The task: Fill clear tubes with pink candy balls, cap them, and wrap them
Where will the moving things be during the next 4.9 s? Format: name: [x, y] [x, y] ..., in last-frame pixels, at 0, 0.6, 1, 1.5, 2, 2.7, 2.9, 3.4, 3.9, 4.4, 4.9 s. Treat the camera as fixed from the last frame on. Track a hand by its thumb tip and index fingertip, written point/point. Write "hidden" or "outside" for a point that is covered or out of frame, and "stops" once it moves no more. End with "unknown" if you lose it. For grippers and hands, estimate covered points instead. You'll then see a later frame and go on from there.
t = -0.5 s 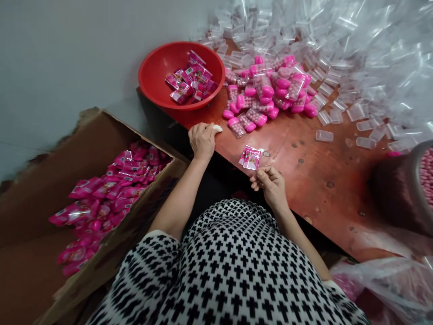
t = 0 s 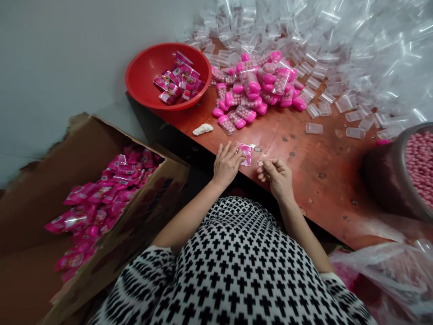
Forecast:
pink printed wrapper sleeve: [244, 154] [237, 145] [210, 151] [186, 143] [204, 149] [207, 138] [206, 138] [208, 135] [207, 137] [213, 135] [221, 135]
clear candy tube with pink cap: [227, 125] [227, 125] [229, 125] [228, 130] [222, 135] [232, 156] [234, 155] [233, 154] [236, 152] [232, 152] [231, 149]
left hand: [245, 159]/[247, 154] [239, 152]/[239, 150] [214, 151]/[217, 156] [193, 141]/[195, 146] [211, 146]/[214, 153] [213, 138]/[214, 144] [213, 139]/[215, 142] [216, 136]/[218, 142] [213, 135]/[215, 140] [219, 132]/[220, 145] [228, 140]/[229, 151]
right hand: [265, 161]/[265, 165] [241, 149]/[247, 140] [224, 125]/[231, 124] [216, 129]/[225, 132] [212, 137]/[219, 137] [224, 160]/[232, 160] [225, 159]/[234, 159] [225, 159]/[234, 159] [228, 156]/[238, 156] [223, 157]/[233, 157] [226, 158]/[234, 158]

